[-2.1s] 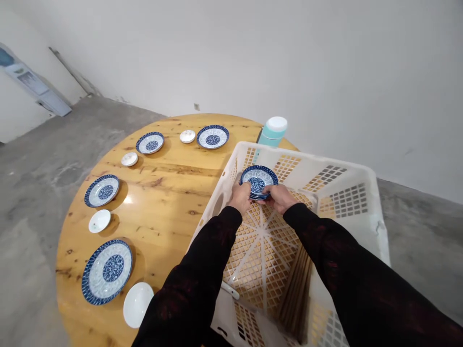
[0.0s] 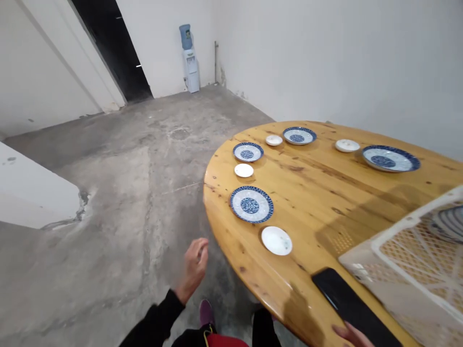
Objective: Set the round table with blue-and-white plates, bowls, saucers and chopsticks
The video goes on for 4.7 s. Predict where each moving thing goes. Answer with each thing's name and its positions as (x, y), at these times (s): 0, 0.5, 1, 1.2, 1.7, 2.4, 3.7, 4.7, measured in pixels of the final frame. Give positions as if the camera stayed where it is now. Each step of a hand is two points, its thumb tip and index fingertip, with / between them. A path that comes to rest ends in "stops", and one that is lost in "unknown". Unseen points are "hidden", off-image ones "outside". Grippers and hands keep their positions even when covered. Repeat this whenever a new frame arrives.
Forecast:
left hand: (207, 249)/(212, 245) (169, 259)/(175, 259) (157, 208)/(161, 212) (154, 197)/(158, 202) (162, 153)/(165, 158) (187, 122)/(188, 130) (263, 94)/(262, 103) (386, 117)/(376, 117)

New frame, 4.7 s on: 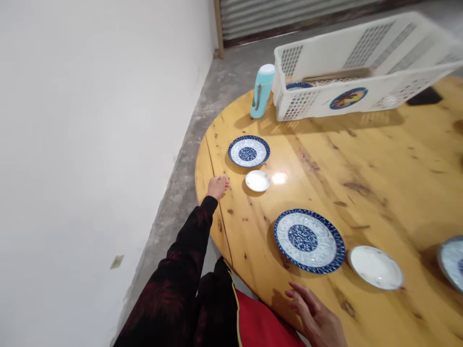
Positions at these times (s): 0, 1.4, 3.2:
blue-and-white plate: (249, 151) (305, 235) (289, 273)
left hand: (227, 174)/(227, 182) (283, 215)/(277, 220) (284, 242)/(279, 246)
right hand: (292, 295)/(288, 287) (342, 255)/(332, 260) (325, 308)/(314, 307)

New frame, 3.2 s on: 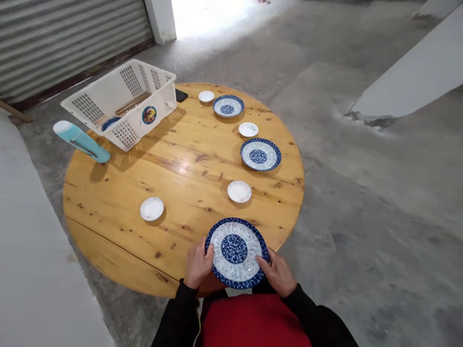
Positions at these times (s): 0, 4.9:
blue-and-white plate: (236, 252) (333, 93)
left hand: (211, 244)/(212, 249) (320, 101)/(315, 107)
right hand: (257, 254)/(257, 258) (333, 91)/(328, 99)

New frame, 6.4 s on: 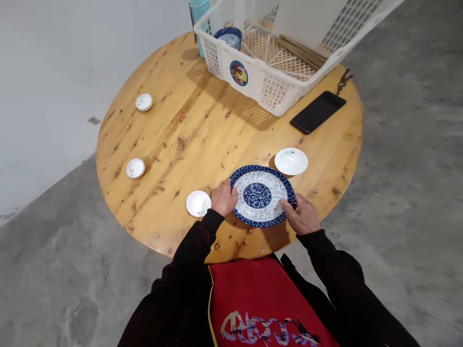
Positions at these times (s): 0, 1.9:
blue-and-white plate: (260, 196) (251, 192)
right hand: (281, 200)/(287, 204) (267, 187)/(267, 188)

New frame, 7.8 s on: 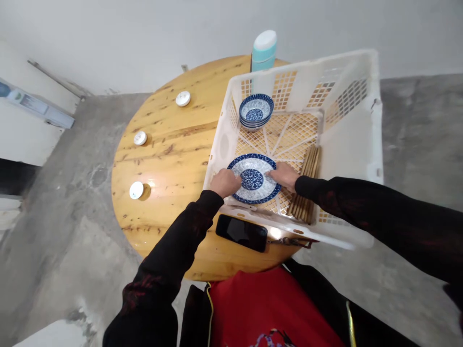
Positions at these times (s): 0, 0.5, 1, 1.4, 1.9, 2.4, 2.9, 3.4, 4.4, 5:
right hand: (267, 176)/(270, 176) (279, 144)/(279, 138) unknown

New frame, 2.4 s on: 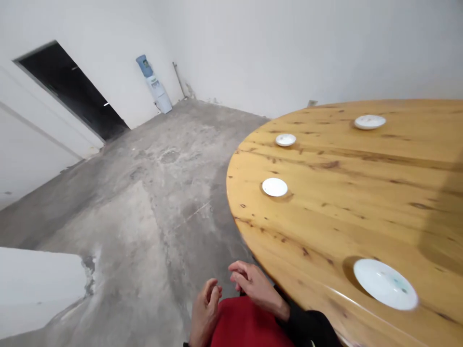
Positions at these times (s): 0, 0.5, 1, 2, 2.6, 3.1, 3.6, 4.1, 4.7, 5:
small white saucer: (370, 121) (370, 121) (370, 121) (370, 121) (370, 121) (370, 121) (370, 121) (383, 115) (342, 128) (294, 136)
left hand: (218, 287)/(220, 283) (191, 232)/(194, 238) (179, 180)/(182, 185) (214, 127)/(215, 134) (240, 108)/(241, 114) (257, 104)/(255, 109) (318, 96)/(312, 98) (379, 101)/(365, 105) (344, 111)/(341, 113) (303, 121)/(301, 122)
right hand: (233, 276)/(228, 275) (206, 225)/(202, 227) (191, 181)/(191, 183) (218, 129)/(217, 129) (235, 112)/(236, 115) (254, 103)/(254, 109) (269, 106)/(267, 116) (273, 105)/(269, 116) (278, 113)/(275, 122) (287, 121)/(286, 130)

